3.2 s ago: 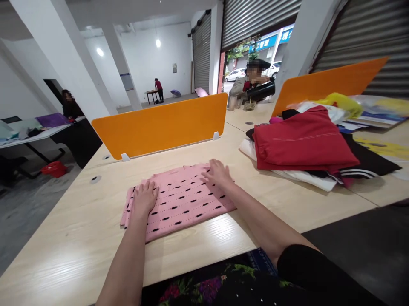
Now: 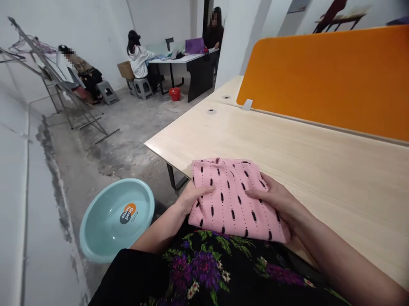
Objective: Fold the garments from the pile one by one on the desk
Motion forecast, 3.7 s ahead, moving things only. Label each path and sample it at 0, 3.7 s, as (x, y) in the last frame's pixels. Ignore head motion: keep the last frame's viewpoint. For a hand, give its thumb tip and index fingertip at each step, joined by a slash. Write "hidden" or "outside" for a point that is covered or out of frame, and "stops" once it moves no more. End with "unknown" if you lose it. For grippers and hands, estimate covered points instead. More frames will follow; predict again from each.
left hand: (216, 189)/(214, 176) (249, 187)/(242, 187)
right hand: (247, 189)/(249, 171) outside

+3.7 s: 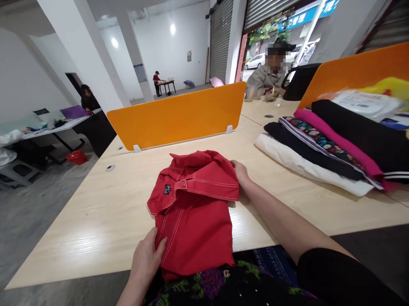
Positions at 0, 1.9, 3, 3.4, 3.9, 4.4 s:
red jacket with white stitching: (195, 208) (197, 187) (197, 182) (196, 184) (196, 186) (191, 196)
left hand: (164, 236)/(161, 239) (143, 179)/(140, 173) (152, 200)/(152, 202) (81, 185)/(76, 185) (147, 221)/(148, 213) (147, 190)/(149, 186)
right hand: (225, 164)/(225, 166) (233, 147)/(236, 142) (266, 147)/(261, 146) (261, 165)/(257, 163) (257, 182)/(251, 174) (228, 172)/(225, 166)

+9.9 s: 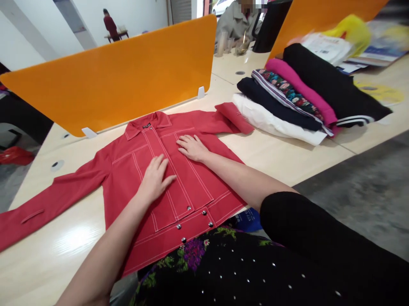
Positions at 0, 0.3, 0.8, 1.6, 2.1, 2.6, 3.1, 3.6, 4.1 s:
left hand: (175, 178)/(170, 162) (172, 170)/(166, 159) (180, 172)/(174, 159) (184, 175)/(179, 162) (183, 174)/(179, 162) (172, 169)/(170, 160) stops
right hand: (179, 149)/(175, 142) (179, 150)/(176, 144) (159, 128)/(155, 126) (158, 125)/(156, 116) (169, 144)/(167, 134) (174, 155)/(172, 148) (173, 153)/(169, 149) (177, 152)/(169, 149) (175, 156)/(170, 154)

